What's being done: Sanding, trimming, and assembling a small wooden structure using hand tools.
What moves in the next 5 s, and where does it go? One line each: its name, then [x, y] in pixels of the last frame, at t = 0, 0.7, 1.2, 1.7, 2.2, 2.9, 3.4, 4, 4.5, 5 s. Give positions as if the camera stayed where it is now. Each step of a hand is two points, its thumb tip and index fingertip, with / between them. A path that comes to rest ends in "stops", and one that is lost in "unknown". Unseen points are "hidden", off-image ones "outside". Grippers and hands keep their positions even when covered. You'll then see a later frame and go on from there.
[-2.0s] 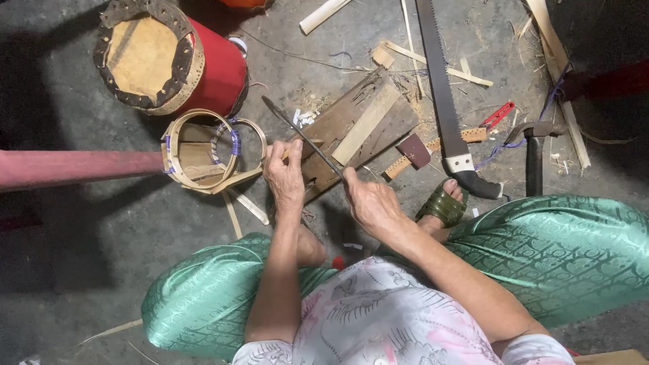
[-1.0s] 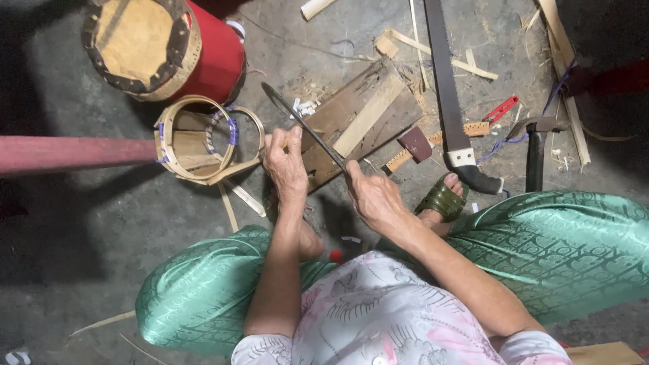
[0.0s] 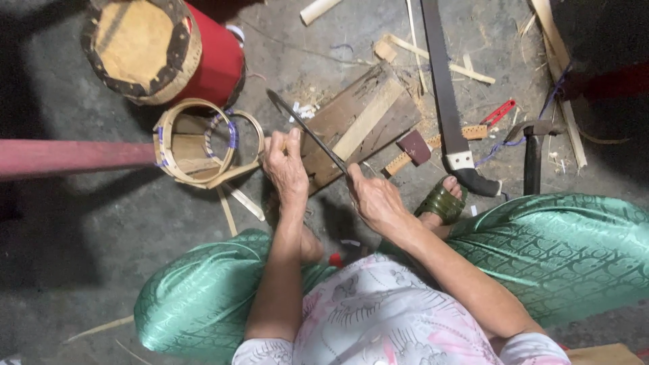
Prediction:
curved billhook knife with wooden handle: [327, 149] [329, 150] [319, 159] [303, 172] [302, 165] [300, 167] [309, 163] [331, 151] [337, 150] [371, 142]
wide flat wooden slat: [288, 146] [297, 152] [294, 153] [289, 152] [288, 153] [287, 152] [290, 153] [305, 145] [303, 149] [299, 152]
left hand: [294, 131]/[292, 145] [280, 146]/[291, 150] [279, 146]/[289, 155] [262, 151]/[271, 148] [259, 153]/[271, 157] [258, 152]/[271, 158] [271, 150]/[277, 161] [279, 146]/[286, 154] [273, 144]/[281, 152] [280, 153]/[285, 164]
right hand: [359, 196]/[354, 186] [360, 194]/[355, 189] [355, 199]/[347, 194] [348, 209]/[337, 204] [342, 198]/[332, 193] [340, 201]/[332, 198] [345, 192]/[337, 192] [367, 190]/[358, 187] [370, 191]/[363, 187] [386, 185]/[382, 178]

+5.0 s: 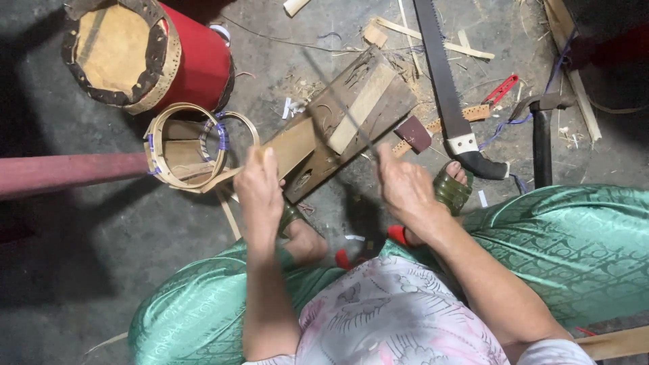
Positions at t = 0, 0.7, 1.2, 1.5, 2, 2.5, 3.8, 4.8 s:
curved billhook knife with wooden handle: [361, 132] [304, 145] [309, 145] [310, 141] [304, 138] [300, 137] [447, 130] [358, 163]
wide flat wooden slat: [285, 148] [274, 138] [270, 137] [269, 137] [265, 135] [264, 133] [336, 181] [308, 171]
left hand: [264, 150]/[272, 162] [271, 135]/[260, 130] [263, 133]/[256, 131] [262, 129]/[256, 130] [255, 130]/[250, 131] [254, 129]/[248, 130] [303, 189]/[297, 176] [301, 169]/[285, 128]
right hand: [380, 176]/[376, 168] [338, 176]/[332, 172] [334, 165]/[331, 167] [331, 163]/[331, 167] [329, 165]/[326, 166] [331, 166]/[326, 165] [415, 177]/[410, 142] [402, 221]/[389, 191]

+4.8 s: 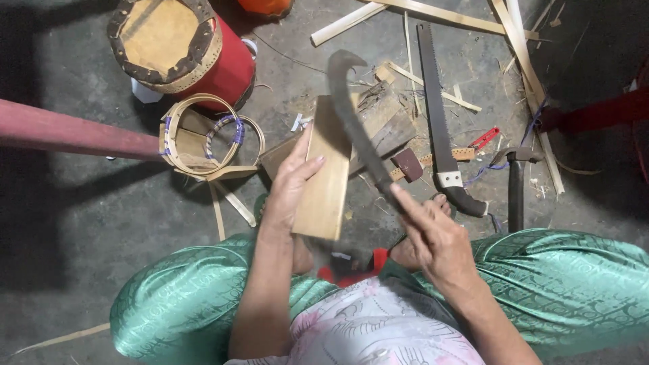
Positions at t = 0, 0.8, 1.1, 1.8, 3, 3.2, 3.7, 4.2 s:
curved billhook knife with wooden handle: [373, 165] [369, 176] [374, 174] [375, 168] [444, 170] [425, 167] [379, 180] [375, 191]
wide flat wooden slat: [327, 167] [324, 189] [326, 189] [328, 189] [375, 212] [362, 206] [298, 182] [320, 193]
left hand: [323, 163]/[311, 127] [325, 177]/[329, 141] [326, 178]/[331, 141] [328, 176]/[333, 141] [314, 216]/[360, 197] [337, 219]/[340, 193] [301, 196]/[297, 182] [330, 205]/[328, 194]
right hand: [406, 223]/[398, 194] [406, 231]/[396, 205] [407, 231]/[399, 203] [406, 221]/[396, 195] [428, 203]/[429, 190] [413, 199]/[416, 198] [380, 211]/[394, 183] [375, 219]/[384, 178]

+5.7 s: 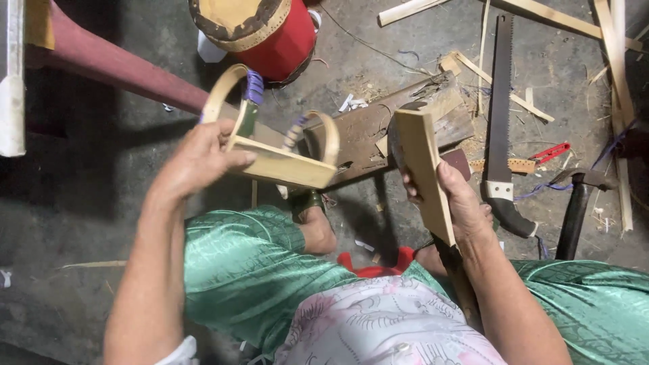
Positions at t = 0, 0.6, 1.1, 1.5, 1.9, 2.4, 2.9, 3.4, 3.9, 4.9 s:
curved billhook knife with wooden handle: [446, 253] [430, 227] stops
wide flat wooden slat: [426, 174] [407, 174] [393, 177] [391, 177] [394, 179] [396, 180] [399, 180] [392, 177] [374, 161] [382, 172]
bamboo hoop frame with purple bindings: [272, 137] [360, 186] [348, 171] [352, 168] [355, 155] [350, 157] [355, 156] [359, 154] [364, 129] [389, 151]
left hand: [258, 165]/[254, 147] [370, 201]/[379, 172] [367, 180]/[368, 170] [364, 175]/[368, 173] [367, 181]/[372, 170] [367, 187]/[366, 173] [368, 183]/[368, 170] [367, 179]/[365, 166] [314, 179]/[308, 157] [329, 182]/[328, 160]
right hand: [442, 165]/[411, 156] [416, 182]/[426, 146] [401, 183]/[409, 147] [398, 184]/[405, 149] [399, 183]/[403, 152] [413, 182]/[415, 158] [414, 183]/[415, 158] [413, 177]/[418, 144] [474, 153]/[446, 160] [460, 155]/[445, 164]

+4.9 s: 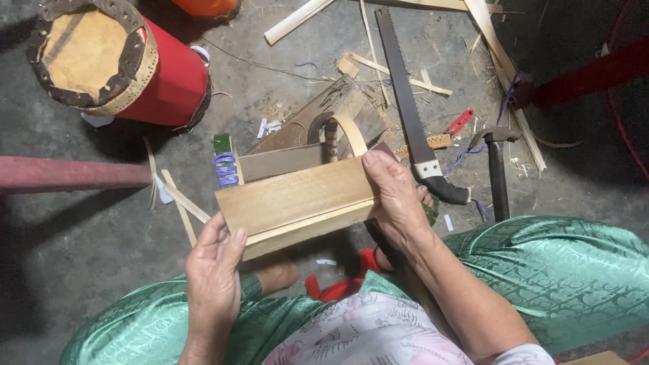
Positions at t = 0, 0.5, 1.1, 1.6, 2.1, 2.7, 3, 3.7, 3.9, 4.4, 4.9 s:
wide flat wooden slat: [297, 198] [293, 198] [297, 206] [297, 198] [297, 195] [299, 193] [305, 191] [296, 193] [304, 189] [308, 186] [336, 190]
bamboo hoop frame with purple bindings: [294, 177] [290, 177] [282, 168] [290, 181] [291, 185] [291, 180] [298, 178] [282, 183] [283, 181] [280, 180] [282, 185]
left hand: [241, 229]/[239, 203] [235, 235]/[239, 202] [241, 233]/[235, 204] [229, 220]/[232, 200] [227, 209]/[237, 195] [225, 210]/[232, 191] [233, 208]/[238, 190] [258, 212]/[264, 183] [249, 201]/[276, 186] [246, 201]/[263, 178] [274, 214]/[282, 181]
right hand: [367, 157]/[359, 169] [345, 175]/[346, 167] [352, 181]/[351, 160] [375, 166]/[360, 158] [359, 158]/[345, 159] [363, 156]/[348, 157] [370, 153]/[356, 155] [321, 206]/[324, 151] [326, 207]/[319, 156] [335, 205]/[325, 155] [346, 202]/[346, 161]

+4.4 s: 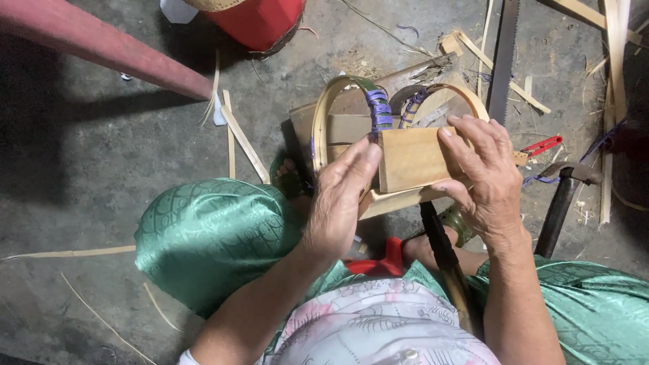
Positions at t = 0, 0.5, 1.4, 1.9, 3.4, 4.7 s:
wide flat wooden slat: [421, 158] [437, 172] [535, 162] [520, 159] [435, 152] [414, 155]
bamboo hoop frame with purple bindings: [390, 142] [404, 148] [411, 151] [404, 149] [410, 147] [402, 145]
left hand: [371, 151]/[365, 134] [392, 175]/[397, 144] [368, 162]/[387, 157] [365, 165]/[376, 145] [380, 165]/[377, 140] [343, 140]/[354, 130]
right hand: [438, 187]/[444, 132] [443, 188]/[462, 146] [521, 144]/[522, 132] [577, 143]/[476, 127] [478, 166]/[476, 155] [487, 143]/[490, 129]

